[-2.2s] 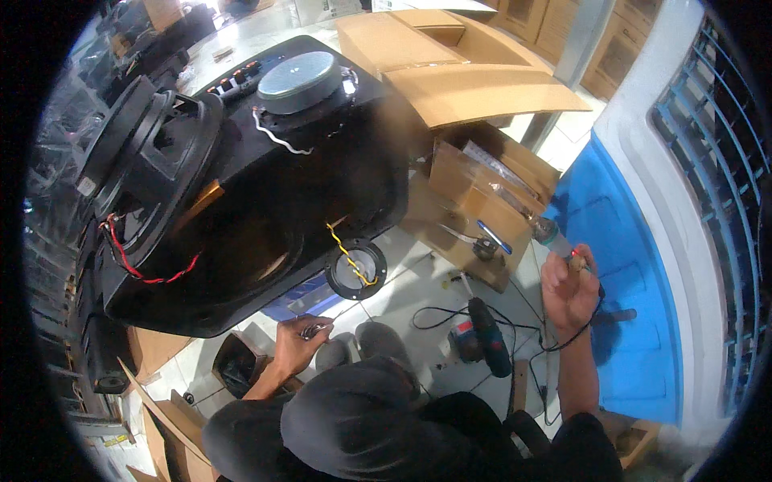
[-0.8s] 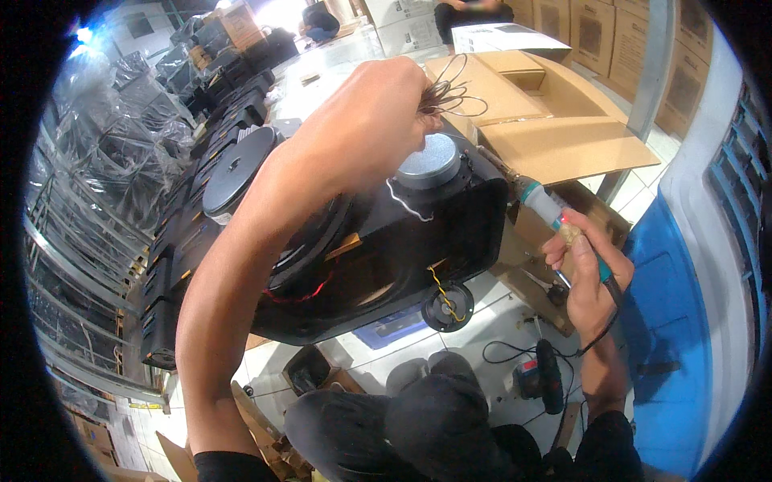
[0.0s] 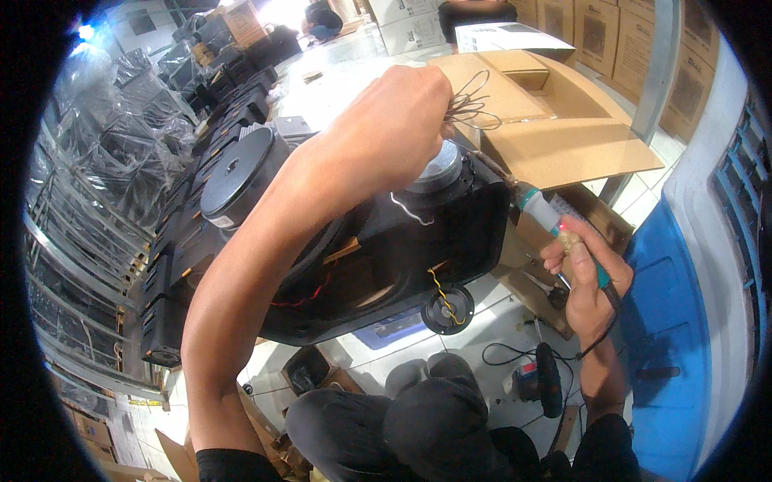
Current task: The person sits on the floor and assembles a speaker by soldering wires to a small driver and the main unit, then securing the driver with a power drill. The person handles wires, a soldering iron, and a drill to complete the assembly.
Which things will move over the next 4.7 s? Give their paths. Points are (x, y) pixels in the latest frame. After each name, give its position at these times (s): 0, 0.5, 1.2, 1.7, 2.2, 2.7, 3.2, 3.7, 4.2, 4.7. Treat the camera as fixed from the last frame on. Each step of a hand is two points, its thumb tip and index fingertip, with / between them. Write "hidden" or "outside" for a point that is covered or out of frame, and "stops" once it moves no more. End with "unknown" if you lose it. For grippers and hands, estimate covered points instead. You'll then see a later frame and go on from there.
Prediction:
bundle of solder wire: (464, 106) (475, 105) (481, 110) (480, 110) (478, 111) (478, 110) (478, 111) (488, 112) (487, 112) (498, 114)
left hand: (445, 126)/(425, 125) (440, 119)/(436, 115) (434, 119)/(448, 116) (434, 120)/(444, 118) (440, 119)/(445, 115) (435, 120)/(442, 117) (441, 120)/(440, 120) (445, 123)/(444, 122) (444, 123)/(443, 121) (447, 131)/(456, 124)
right hand: (576, 244)/(561, 216) (574, 244)/(558, 217) (573, 242)/(560, 213) (573, 243)/(560, 214) (571, 249)/(557, 219) (561, 258)/(551, 227) (558, 260)/(552, 230) (560, 259)/(551, 228) (564, 256)/(555, 226) (566, 256)/(555, 226)

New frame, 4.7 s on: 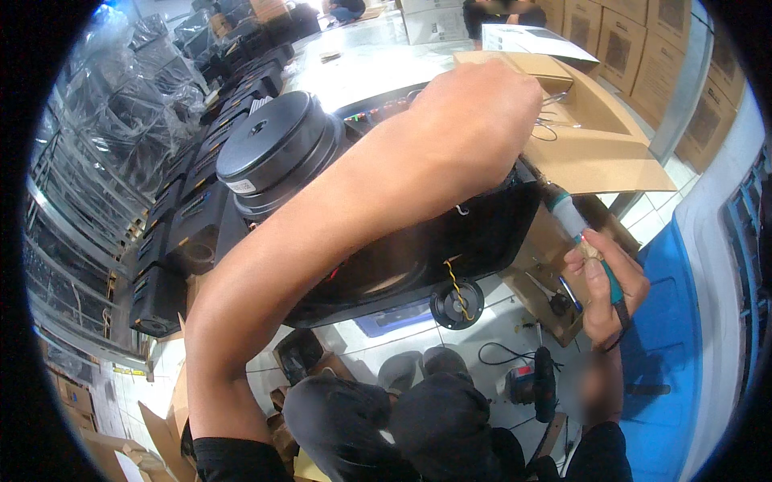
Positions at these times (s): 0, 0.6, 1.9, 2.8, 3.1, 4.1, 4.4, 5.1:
teal and grey soldering iron: (568, 214) (571, 213) (611, 213) (634, 229) (619, 235) (536, 91) (510, 178) (510, 200)
bundle of solder wire: (546, 114) (544, 117) (419, 218) (472, 182) (471, 180) (364, 189) (390, 188) (402, 184)
left hand: (495, 123)/(502, 118) (494, 127)/(499, 122) (448, 225)/(445, 219) (471, 197)/(451, 184) (469, 197)/(461, 177) (383, 203)/(388, 212) (404, 209)/(399, 225) (412, 201)/(407, 216)
right hand: (591, 262)/(583, 232) (601, 252)/(589, 222) (640, 264)/(632, 224) (660, 289)/(651, 247) (651, 293)/(647, 252) (570, 168)/(546, 129) (587, 257)/(569, 172) (575, 248)/(557, 212)

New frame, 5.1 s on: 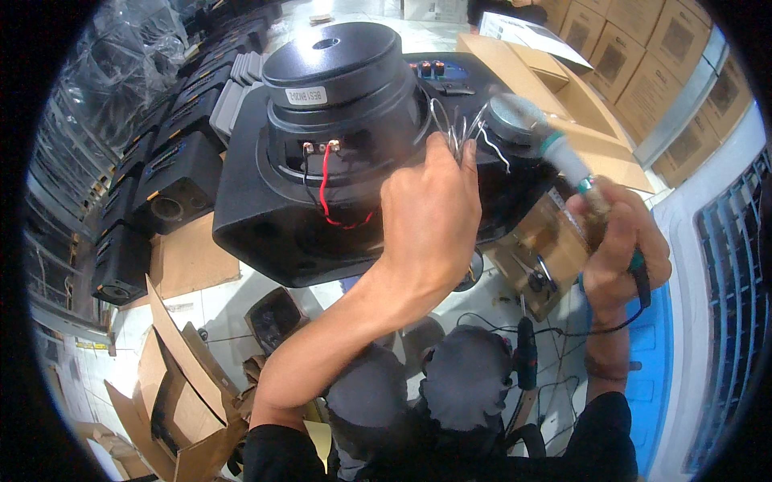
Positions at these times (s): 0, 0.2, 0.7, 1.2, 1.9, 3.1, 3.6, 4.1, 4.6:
teal and grey soldering iron: (567, 161) (636, 107) (541, 73) (520, 73) (616, 104) (585, 172) stops
bundle of solder wire: (456, 134) (450, 131) (436, 132) (448, 140) (447, 148) (458, 150) (461, 148) stops
left hand: (467, 150)/(453, 165) (470, 146)/(453, 164) (455, 150)/(442, 161) (470, 156)/(457, 169) (464, 166)/(450, 181) (467, 170)/(453, 178) stops
right hand: (621, 203)/(598, 178) (621, 158)/(614, 139) (514, 137)/(547, 107) (526, 142)/(543, 109) (697, 156)/(639, 117) (642, 171)/(616, 174) (634, 179)/(614, 180) stops

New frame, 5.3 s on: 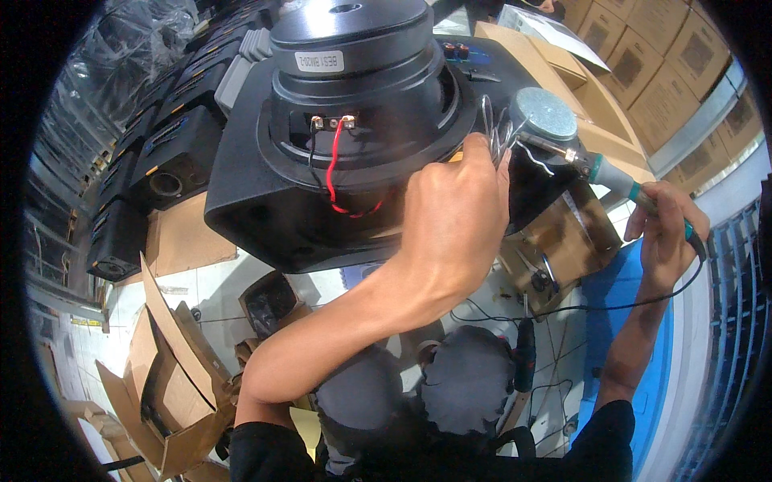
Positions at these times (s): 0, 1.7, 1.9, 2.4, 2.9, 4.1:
teal and grey soldering iron: (612, 176) (612, 178) (612, 178) (613, 177) (614, 177) (570, 142)
bundle of solder wire: (501, 131) (486, 133) (492, 132) (500, 130) (505, 128) (233, 140)
left hand: (501, 158)/(482, 168) (492, 158)/(477, 165) (498, 156)/(481, 170) (502, 157)/(483, 174) (506, 155)/(488, 169) (254, 149)/(265, 150)
right hand: (667, 190)/(639, 189) (669, 192)/(641, 189) (669, 193)/(641, 188) (667, 191)/(640, 190) (668, 190)/(640, 190) (645, 144)/(604, 145)

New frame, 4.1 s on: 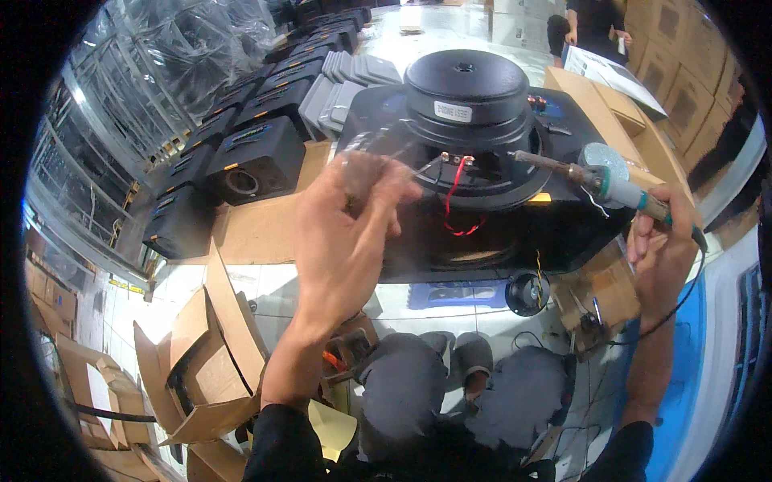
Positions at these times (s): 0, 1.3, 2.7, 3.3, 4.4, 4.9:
teal and grey soldering iron: (622, 190) (592, 192) stops
bundle of solder wire: (376, 157) (436, 153) (375, 165) (418, 139) (429, 141) (298, 195)
left hand: (397, 168)/(399, 170) (440, 173)/(433, 172) (391, 176)/(384, 175) (428, 163)/(420, 149) (440, 156)/(428, 157) (325, 209)/(327, 199)
right hand: (679, 192)/(648, 194) (654, 200)/(627, 203) (650, 199)/(625, 202) (652, 197)/(624, 196) (650, 194)/(626, 195) (652, 191)/(627, 197)

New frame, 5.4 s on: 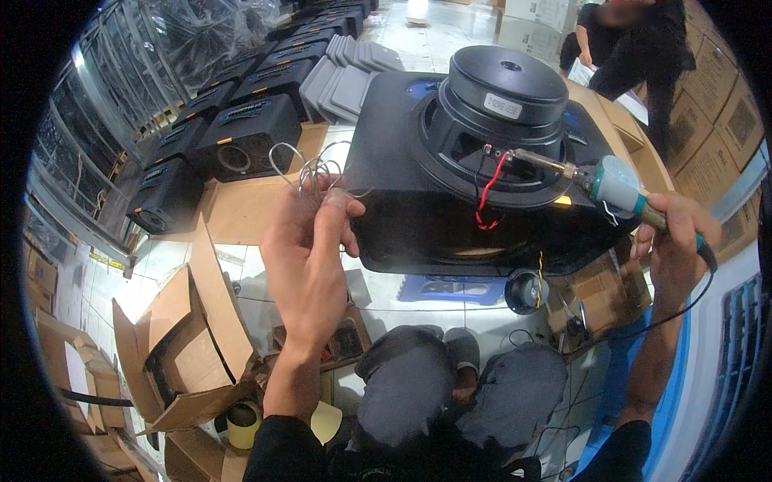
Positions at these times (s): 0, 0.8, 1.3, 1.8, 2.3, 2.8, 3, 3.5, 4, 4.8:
teal and grey soldering iron: (615, 192) (596, 183) (597, 185) (594, 189) (594, 189) (594, 189) (594, 189) (593, 189) (593, 190) (650, 211)
bundle of solder wire: (314, 176) (442, 113) (451, 115) (467, 113) (472, 111) (476, 109) (477, 109) (474, 108) (403, 97) (311, 185)
left hand: (334, 195)/(342, 182) (449, 137)/(446, 137) (457, 137)/(451, 136) (473, 138)/(463, 136) (474, 138)/(463, 145) (477, 136)/(466, 143) (478, 136)/(467, 144) (472, 131)/(464, 138) (415, 126)/(412, 128) (337, 201)/(345, 193)
right hand: (675, 199)/(648, 200) (659, 186)/(628, 189) (655, 196)/(631, 195) (648, 226)/(632, 208) (648, 224)/(632, 205) (650, 224)/(632, 206) (649, 222)/(631, 204) (648, 216)/(631, 207) (649, 214)/(628, 203) (706, 243)/(669, 221)

